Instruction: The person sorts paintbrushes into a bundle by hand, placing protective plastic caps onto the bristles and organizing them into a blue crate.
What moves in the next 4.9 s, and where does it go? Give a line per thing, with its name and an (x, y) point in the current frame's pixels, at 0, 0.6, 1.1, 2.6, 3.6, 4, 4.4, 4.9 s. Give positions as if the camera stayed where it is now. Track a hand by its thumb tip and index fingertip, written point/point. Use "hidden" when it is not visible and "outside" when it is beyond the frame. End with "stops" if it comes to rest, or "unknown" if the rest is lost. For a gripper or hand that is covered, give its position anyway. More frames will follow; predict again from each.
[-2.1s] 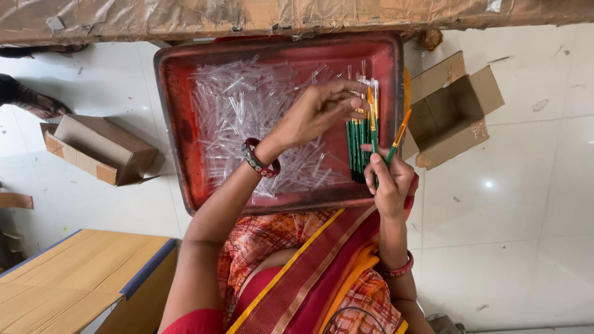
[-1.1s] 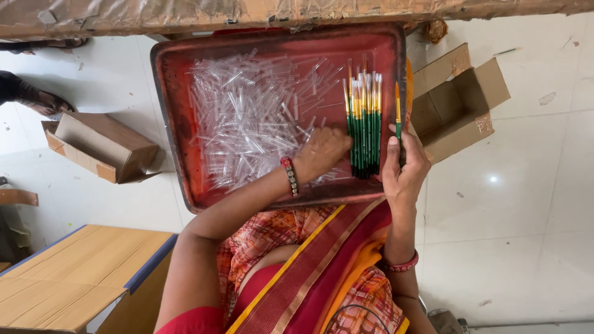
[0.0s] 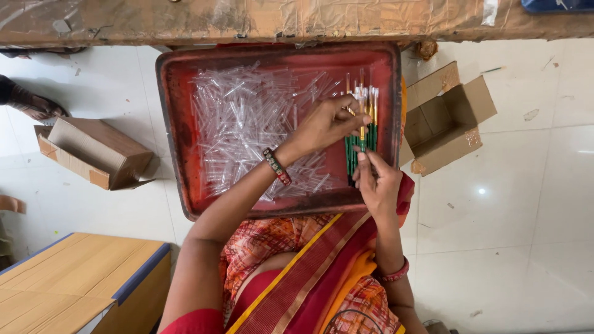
bundle of green paintbrushes: hidden hidden hidden outside (437, 35) (365, 128) stops
left hand: (366, 119)/(362, 117) (372, 147)/(371, 136) (383, 168)/(376, 161) (379, 169)/(371, 164) (356, 86)/(352, 85) (389, 126)/(382, 113) (380, 124)/(373, 113) (377, 121)/(374, 116)
right hand: (359, 154)/(355, 147) outside outside outside (383, 63)/(387, 65) (334, 156)/(340, 139) (332, 151)/(341, 143) (334, 148)/(342, 146)

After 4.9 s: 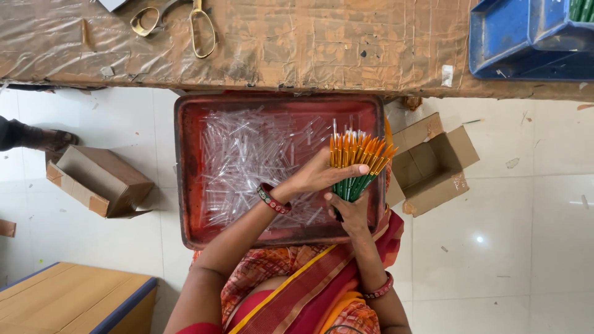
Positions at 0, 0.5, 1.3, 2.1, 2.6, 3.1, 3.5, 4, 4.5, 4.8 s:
bundle of green paintbrushes: (354, 176) (400, 185) (403, 198) (386, 199) (392, 192) (394, 207) (364, 198) (394, 191) (391, 206) (390, 205)
left hand: (364, 170)/(362, 166) (337, 130)/(336, 121) (347, 148)/(349, 139) (360, 155)/(357, 159) (341, 160)/(331, 155) (340, 132)/(352, 134) (342, 158)/(337, 158) (310, 167)/(312, 168) (341, 149)/(353, 141) (340, 143)/(352, 142)
right hand: (327, 192)/(334, 190) (365, 182)/(370, 185) (368, 198)/(368, 192) (360, 197)/(361, 197) (370, 191)/(373, 189) (356, 210)/(357, 202) (355, 197)/(363, 196) (366, 190)/(369, 194) (356, 210)/(357, 204) (354, 209)/(356, 203)

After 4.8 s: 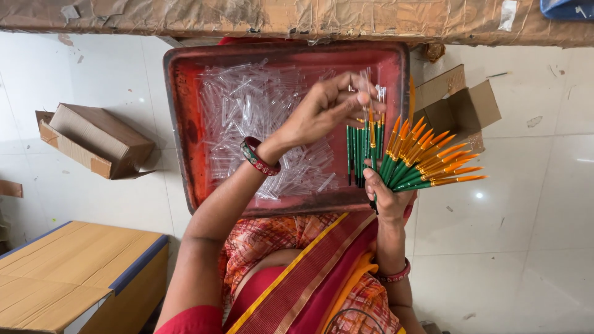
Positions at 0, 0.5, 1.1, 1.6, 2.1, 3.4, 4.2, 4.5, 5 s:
bundle of green paintbrushes: (409, 166) (407, 150) (413, 164) (380, 153) (409, 149) (413, 147) (372, 148) (398, 143) (421, 145)
left hand: (361, 95)/(375, 94) (348, 116)/(349, 96) (361, 95)/(377, 96) (351, 129)/(337, 125) (328, 132)/(334, 125) (351, 116)/(350, 113) (359, 119)/(350, 122) (314, 139)/(315, 142) (319, 138)/(317, 142)
right hand: (369, 170)/(371, 163) (381, 149)/(389, 155) (372, 169)/(376, 163) (370, 149)/(381, 151) (380, 150)/(379, 151) (385, 147)/(387, 148) (365, 153)/(376, 146) (382, 140)/(395, 139) (390, 147)/(386, 145)

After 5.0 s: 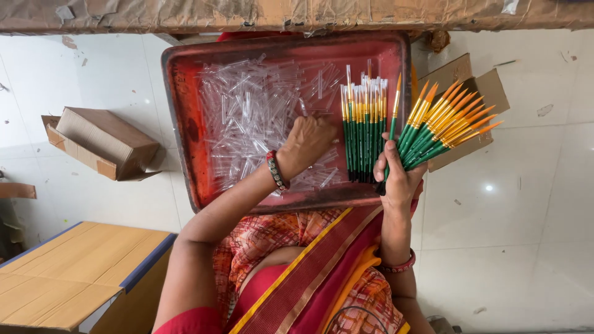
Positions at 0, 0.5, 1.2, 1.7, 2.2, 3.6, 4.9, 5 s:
bundle of green paintbrushes: (421, 139) (413, 159) (385, 141) (414, 156) (396, 151) (371, 139) (407, 156) (399, 150)
left hand: (319, 135)/(318, 139) (351, 84)/(364, 81) (351, 104)/(348, 96) (354, 88)/(370, 87) (364, 108)/(367, 105) (326, 96)/(313, 100) (358, 106)/(367, 110) (366, 116)/(361, 120)
right hand: (390, 142)/(386, 140) (371, 166)/(375, 160) (371, 141)/(384, 139) (374, 161)/(379, 151) (367, 152)/(374, 148) (375, 147)/(382, 140) (371, 160)/(370, 158) (368, 156)/(367, 154)

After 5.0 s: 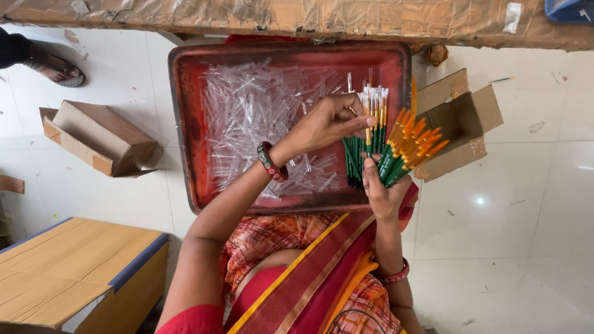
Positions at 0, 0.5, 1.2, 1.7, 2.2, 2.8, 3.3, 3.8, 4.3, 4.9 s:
bundle of green paintbrushes: (399, 156) (413, 145) (406, 166) (371, 140) (374, 135) (356, 137) (405, 141) (409, 163) (391, 150) (411, 162)
left hand: (369, 121)/(363, 124) (326, 124)/(336, 126) (351, 79)/(361, 81) (344, 79)/(342, 75) (335, 90)/(333, 93) (327, 86)/(318, 78) (316, 102)/(318, 96) (359, 89)/(376, 87) (364, 113)/(352, 117) (362, 90)/(380, 87)
right hand: (369, 160)/(368, 158) (386, 152)/(383, 144) (369, 172)/(377, 165) (366, 141)/(377, 132) (353, 145)/(359, 143) (345, 154)/(362, 143) (379, 146)/(389, 144) (369, 169)/(372, 165) (377, 149)/(384, 147) (373, 168)/(378, 161)

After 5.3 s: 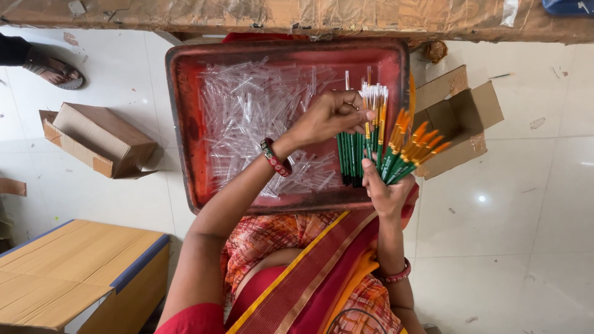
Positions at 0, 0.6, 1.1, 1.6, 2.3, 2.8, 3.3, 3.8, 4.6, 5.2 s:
bundle of green paintbrushes: (401, 161) (410, 145) (407, 160) (369, 146) (397, 143) (405, 154) (398, 159) (401, 144) (406, 156) (405, 158)
left hand: (368, 112)/(368, 118) (322, 124)/(331, 118) (358, 92)/(374, 92) (357, 112)/(351, 112) (324, 80)/(324, 82) (358, 99)/(367, 87) (368, 118)/(365, 122) (324, 80)/(322, 80) (358, 102)/(362, 87) (368, 113)/(371, 115)
right hand: (367, 160)/(369, 156) (382, 151)/(381, 140) (371, 167)/(368, 163) (358, 146)/(365, 148) (374, 150)/(365, 146) (371, 160)/(370, 155) (366, 161)/(367, 156) (385, 147)/(393, 146) (374, 160)/(370, 155) (371, 160)/(369, 154)

